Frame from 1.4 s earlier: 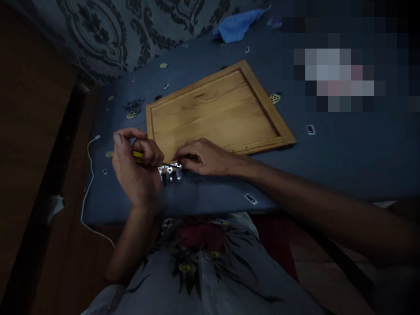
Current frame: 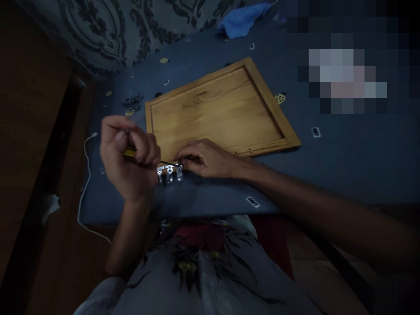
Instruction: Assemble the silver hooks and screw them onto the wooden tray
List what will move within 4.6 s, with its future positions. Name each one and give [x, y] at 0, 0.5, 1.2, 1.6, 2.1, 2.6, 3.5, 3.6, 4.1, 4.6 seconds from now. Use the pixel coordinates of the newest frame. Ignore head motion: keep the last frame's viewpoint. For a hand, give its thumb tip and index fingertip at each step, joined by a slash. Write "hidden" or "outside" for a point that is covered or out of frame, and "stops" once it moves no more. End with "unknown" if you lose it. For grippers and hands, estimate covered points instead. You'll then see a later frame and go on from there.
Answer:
yellow-handled screwdriver: [139, 156] [142, 163] [150, 160] [163, 158] [137, 152] [169, 161] [194, 123] stops
left hand: [126, 120]/[135, 133] [129, 128]/[136, 141] [140, 123]/[149, 138] [163, 123]/[172, 133] [116, 108]/[132, 125] [131, 132]/[155, 132] [134, 114]/[128, 110] stops
right hand: [184, 161]/[172, 163] [178, 159]/[177, 164] [176, 154]/[192, 163] [173, 155]/[190, 165] [178, 152]/[181, 159] [170, 167]/[172, 167] [200, 128]/[188, 118] stops

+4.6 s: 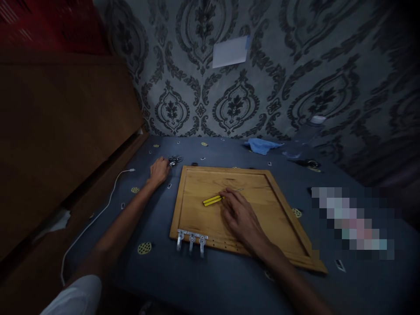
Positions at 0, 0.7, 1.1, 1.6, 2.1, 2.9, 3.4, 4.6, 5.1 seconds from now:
silver hook: [172, 164] [175, 173] [202, 208] [215, 245] [217, 250] [215, 249] stops
left hand: [172, 167]/[169, 161] [175, 171]/[174, 167] [200, 202]/[198, 202] [216, 233]/[218, 235] [216, 265]/[213, 241] [217, 261]/[213, 241] [214, 258]/[213, 243] [215, 261]/[210, 238] [215, 260]/[212, 239]
right hand: [225, 205]/[218, 194] [223, 204]/[217, 196] [214, 218]/[209, 210] [216, 255]/[217, 262] [215, 260]/[217, 271] [215, 259]/[215, 271] [229, 259]/[219, 257] [223, 260]/[211, 241] [223, 260]/[210, 243]

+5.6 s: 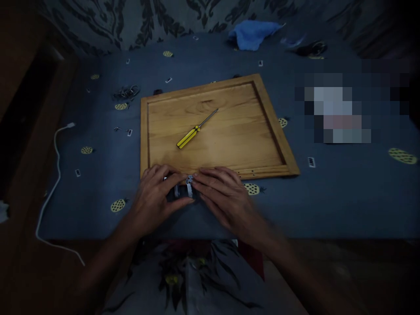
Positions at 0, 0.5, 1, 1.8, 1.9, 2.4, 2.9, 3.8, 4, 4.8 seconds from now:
left hand: [194, 196]/[188, 178] [194, 196]/[190, 179] [194, 195]/[189, 178] [195, 197]/[190, 178] [195, 197]/[190, 178] [196, 197]/[189, 178] [193, 197]/[188, 181] [127, 138]/[131, 136] [129, 141]/[132, 138] [131, 143]/[135, 141]

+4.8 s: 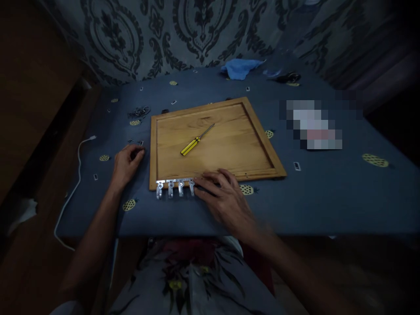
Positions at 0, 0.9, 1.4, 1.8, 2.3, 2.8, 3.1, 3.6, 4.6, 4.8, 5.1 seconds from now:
left hand: [143, 151]/[145, 150] [135, 143]/[139, 141] [141, 130]/[137, 124] [134, 129]/[144, 123] [144, 131]/[145, 133] [143, 138]/[144, 138] [166, 160]/[168, 162] [190, 180]/[189, 170] [195, 195]/[191, 181] stops

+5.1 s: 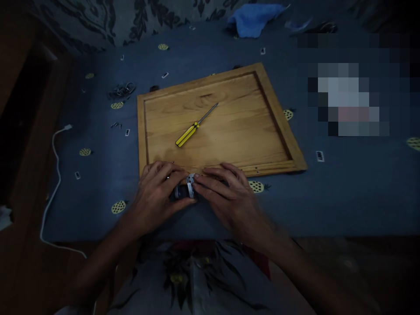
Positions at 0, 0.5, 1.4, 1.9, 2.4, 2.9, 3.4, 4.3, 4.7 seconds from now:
small dark screw: [174, 162] [174, 162] [174, 162] [174, 162] [174, 162] [174, 162] [174, 162] [175, 162] [179, 171]
left hand: [195, 196]/[190, 177] [194, 194]/[189, 176] [193, 194]/[189, 178] [194, 194]/[189, 177] [193, 194]/[188, 177] [194, 194]/[188, 178] [183, 192]/[179, 173] [171, 165]/[175, 169] [176, 169]/[181, 173]

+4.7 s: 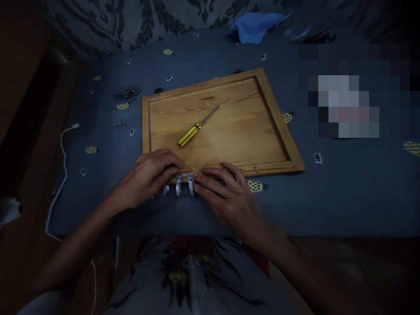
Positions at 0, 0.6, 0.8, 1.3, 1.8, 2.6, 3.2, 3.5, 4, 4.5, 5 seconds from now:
small dark screw: [181, 168] [190, 175] [191, 175] [191, 175] [191, 174] hidden hidden hidden hidden hidden hidden
left hand: [178, 167]/[183, 171] [189, 172]/[195, 177] [189, 173]/[195, 177] [189, 173]/[195, 178] [189, 173]/[194, 177] [180, 185]/[184, 178] [184, 194]/[187, 187] [182, 198]/[185, 191] [182, 199]/[188, 197] [181, 209]/[188, 210] [174, 210]/[183, 202]

